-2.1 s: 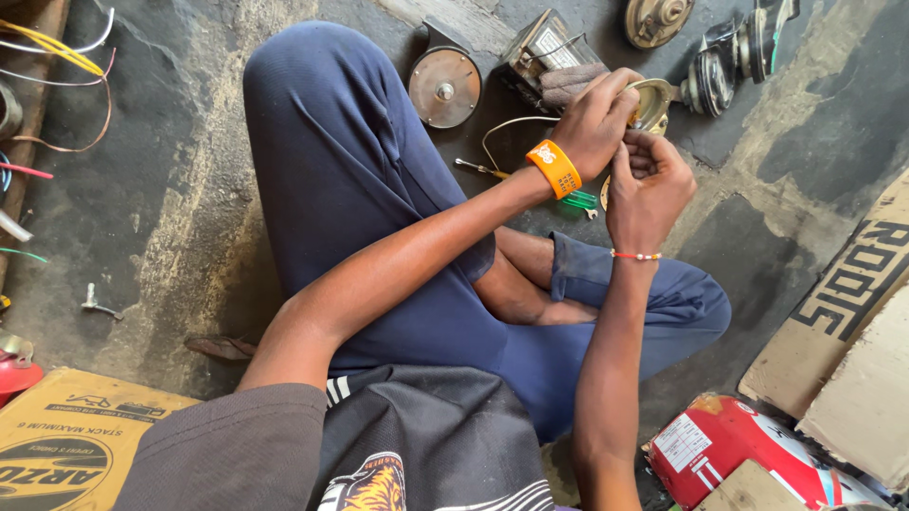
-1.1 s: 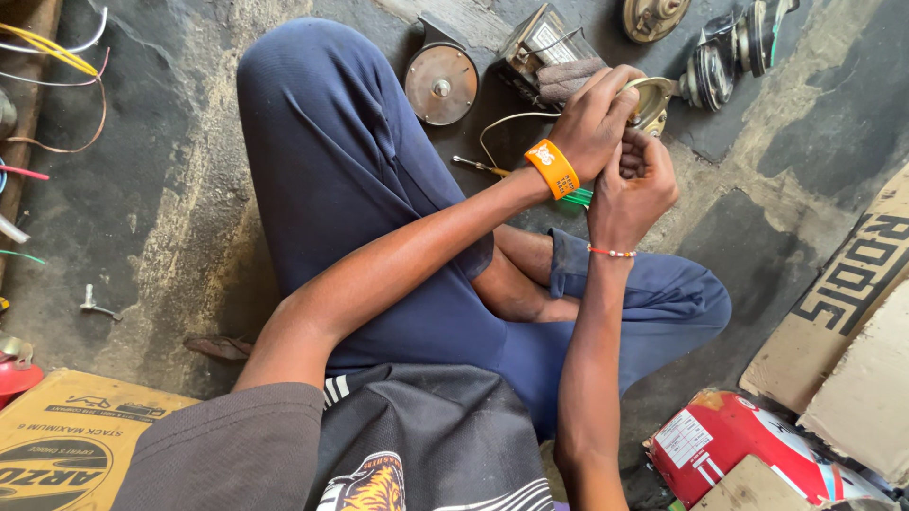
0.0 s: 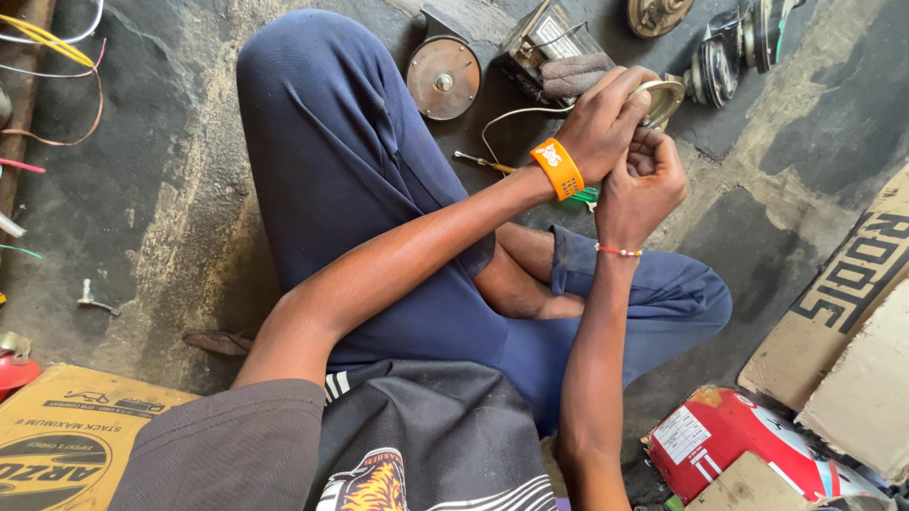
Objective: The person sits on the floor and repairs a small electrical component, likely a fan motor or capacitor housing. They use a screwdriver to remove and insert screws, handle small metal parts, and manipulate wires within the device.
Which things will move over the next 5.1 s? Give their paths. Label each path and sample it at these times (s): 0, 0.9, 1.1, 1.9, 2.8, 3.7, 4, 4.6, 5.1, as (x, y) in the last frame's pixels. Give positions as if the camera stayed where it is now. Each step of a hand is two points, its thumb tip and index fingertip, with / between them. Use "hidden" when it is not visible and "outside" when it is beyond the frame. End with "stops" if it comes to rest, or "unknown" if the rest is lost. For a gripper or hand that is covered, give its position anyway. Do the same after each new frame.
round brass-coloured horn housing: (652, 105) (650, 100) (647, 96) (639, 92) (656, 106) (644, 115) (629, 103) stops
left hand: (644, 93)/(653, 81) (636, 85)/(645, 78) (634, 77)/(644, 73) (625, 55)/(637, 60) (653, 98)/(657, 82) (642, 103)/(645, 86) (610, 82)/(613, 81) (614, 88)/(616, 85) (623, 92)/(625, 87)
right hand: (620, 132)/(626, 137) (624, 135)/(630, 132) (625, 133)/(632, 122) (631, 142)/(650, 126) (626, 145)/(637, 144) (615, 143)/(619, 143) (605, 141)/(612, 131) stops

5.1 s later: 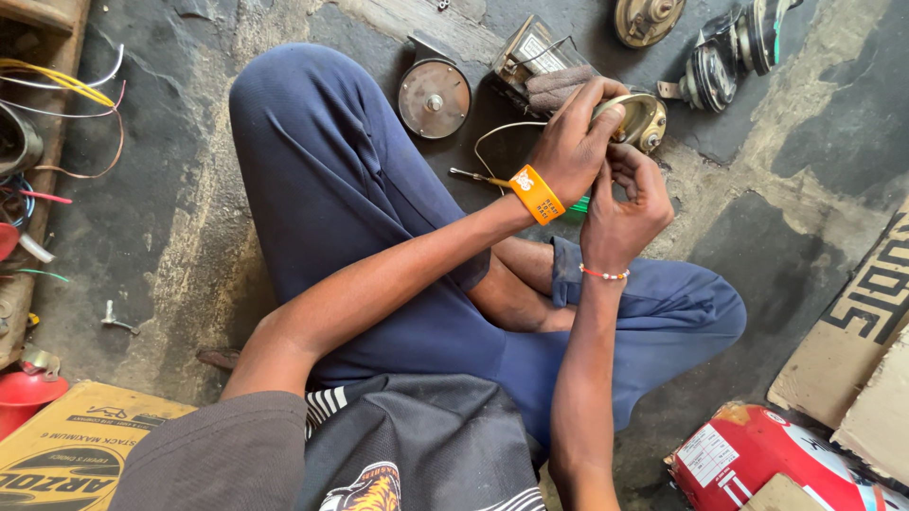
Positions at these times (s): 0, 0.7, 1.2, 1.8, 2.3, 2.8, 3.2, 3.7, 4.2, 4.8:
round brass-coloured horn housing: (626, 121) (627, 120) (626, 118) (625, 120) (618, 125) (617, 127) (616, 122) (616, 116) (601, 79) (588, 79)
left hand: (617, 104)/(620, 99) (618, 103)/(622, 98) (616, 101)/(619, 99) (615, 101)/(615, 101) (612, 101)/(613, 103) (610, 106)/(616, 104) (610, 107)/(615, 101) (612, 109)/(622, 80) (600, 51)/(607, 41) (589, 43)/(592, 40)
right hand: (603, 155)/(612, 149) (602, 157)/(612, 151) (604, 158)/(612, 150) (601, 156)/(607, 155) (597, 158)/(604, 159) (597, 157)/(602, 159) (598, 157)/(602, 158) (610, 150)/(610, 162) (560, 191)/(572, 186) (559, 181)/(570, 163)

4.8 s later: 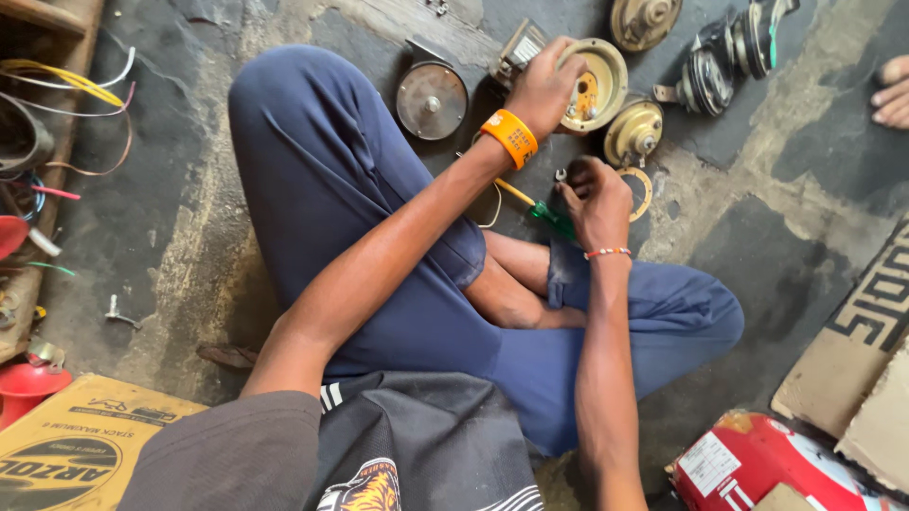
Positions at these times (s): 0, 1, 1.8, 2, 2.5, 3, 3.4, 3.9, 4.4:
round brass-coloured horn housing: (588, 85) (589, 87) (589, 89) (591, 89) (599, 98) (596, 109) (594, 114) (600, 91) (603, 72)
small steel spanner: (568, 183) (611, 169) (627, 180) (590, 195) (637, 150) (607, 98) (602, 99) (595, 100) (577, 136)
left hand: (589, 49)/(592, 46) (586, 54)/(589, 55) (588, 55)/(588, 56) (591, 52)/(594, 54) (608, 61)/(616, 59) (620, 54)/(639, 63) (624, 49)/(641, 65) (611, 25)/(633, 35) (598, 17)/(621, 22)
right hand: (559, 185)/(571, 167) (641, 145)/(634, 139) (653, 146)/(625, 144) (588, 180)/(576, 161) (637, 154)/(630, 134) (621, 115)/(600, 99) (620, 105)/(606, 97) (620, 108)/(601, 93) (574, 145)/(584, 109)

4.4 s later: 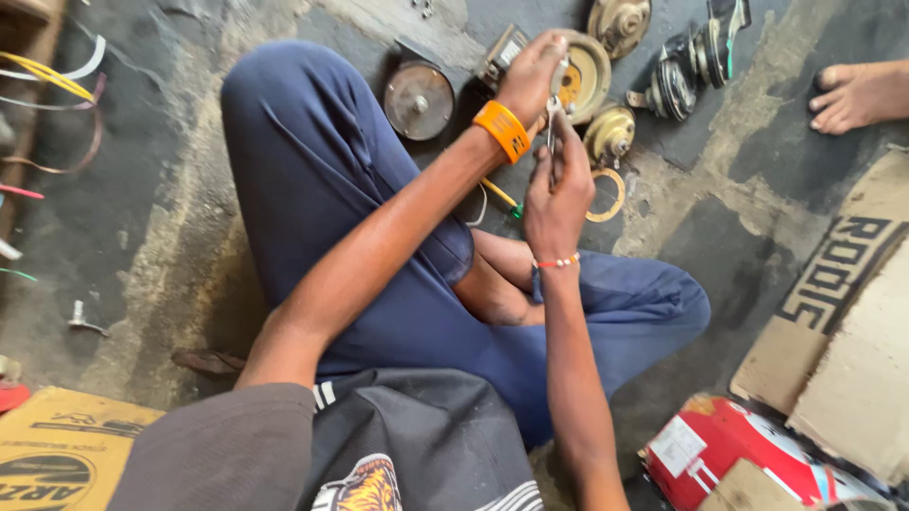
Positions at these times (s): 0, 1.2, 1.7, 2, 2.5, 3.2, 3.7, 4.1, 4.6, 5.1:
round brass-coloured horn housing: (574, 78) (576, 110) (576, 114) (577, 114) (576, 115) (580, 90) (582, 84) (585, 84) (580, 103) (581, 108)
small steel spanner: (552, 139) (583, 74) (580, 73) (585, 68) (579, 71) (596, 102) (567, 135) (578, 142) (607, 75) (598, 68)
left hand: (570, 26)/(590, 32) (578, 24)/(600, 36) (575, 11)/(591, 29) (571, 11)/(586, 11) (566, 3)/outside (575, 15)/(603, 37) (570, 20)/(597, 31) (579, 18)/(600, 16) (590, 21)/(621, 59) (592, 21)/(612, 71)
right hand: (549, 148)/(559, 114) (583, 81)/(594, 44) (582, 78)/(585, 38) (583, 75)/(586, 38) (583, 76)/(590, 39) (597, 99)/(609, 98) (568, 135)/(566, 146) (586, 145)/(586, 143) (616, 59)/(618, 74) (590, 56)/(596, 68)

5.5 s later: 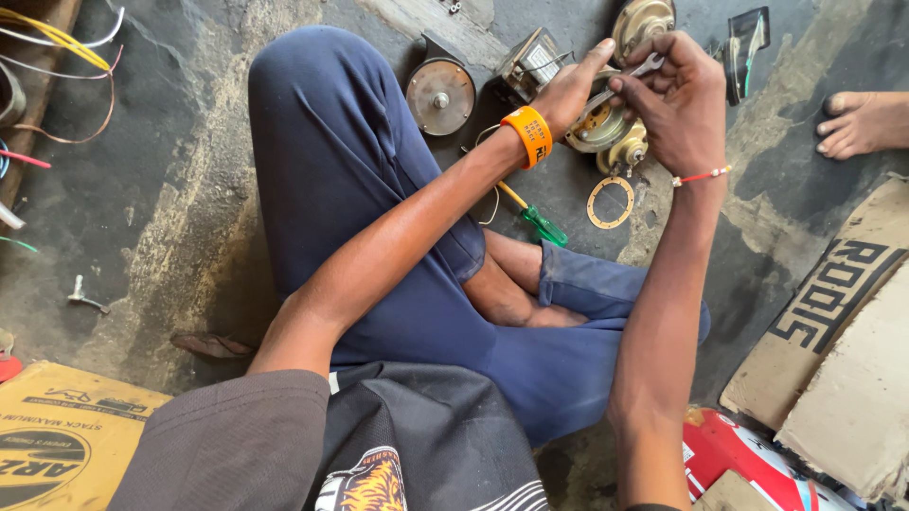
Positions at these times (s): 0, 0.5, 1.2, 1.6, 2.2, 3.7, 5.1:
round brass-coloured horn housing: (599, 114) (599, 119) (594, 105) (596, 93) (593, 97) (594, 116) (590, 99)
small steel spanner: (622, 81) (617, 87) (614, 98) (604, 133) (575, 141) (612, 72) (600, 129)
left hand: (614, 27)/(632, 79) (621, 33)/(630, 94) (608, 36)/(627, 66) (596, 24)/(620, 47) (601, 28)/(618, 54) (621, 27)/(635, 74) (614, 29)/(607, 74)
right hand: (616, 75)/(634, 59) (618, 71)/(623, 56) (612, 94)/(627, 88) (605, 121)/(610, 139) (579, 147)/(573, 155) (620, 56)/(625, 37) (616, 126)/(615, 134)

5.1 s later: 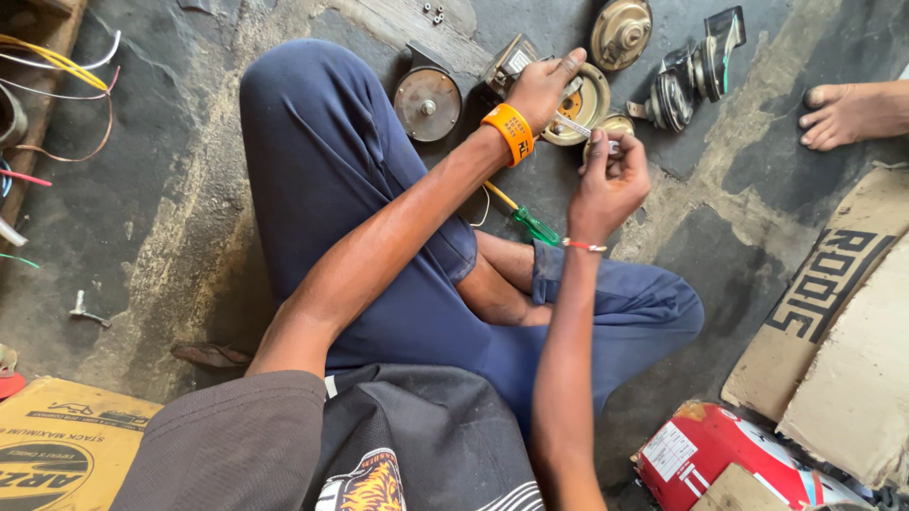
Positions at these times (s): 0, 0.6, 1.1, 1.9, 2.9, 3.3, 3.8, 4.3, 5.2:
round brass-coloured horn housing: (574, 104) (571, 103) (579, 100) (577, 119) (577, 111) (578, 112) (579, 115) (579, 133) (594, 126)
small steel spanner: (585, 132) (555, 158) (578, 152) (603, 91) (605, 96) (604, 110) (597, 128) (625, 122) (651, 163)
left hand: (593, 35)/(589, 79) (590, 34)/(578, 81) (595, 29)/(591, 74) (604, 34)/(591, 106) (614, 47)/(606, 87) (616, 51)/(606, 92) (616, 56)/(605, 97) (624, 73)/(616, 109) (591, 96)/(609, 110)
right hand: (600, 129)/(600, 137) (560, 165)/(557, 171) (597, 171)/(593, 168) (631, 65)/(616, 78) (622, 77)/(620, 76) (627, 97)/(620, 97) (622, 125)/(616, 123) (671, 134)/(663, 128) (652, 181)/(647, 165)

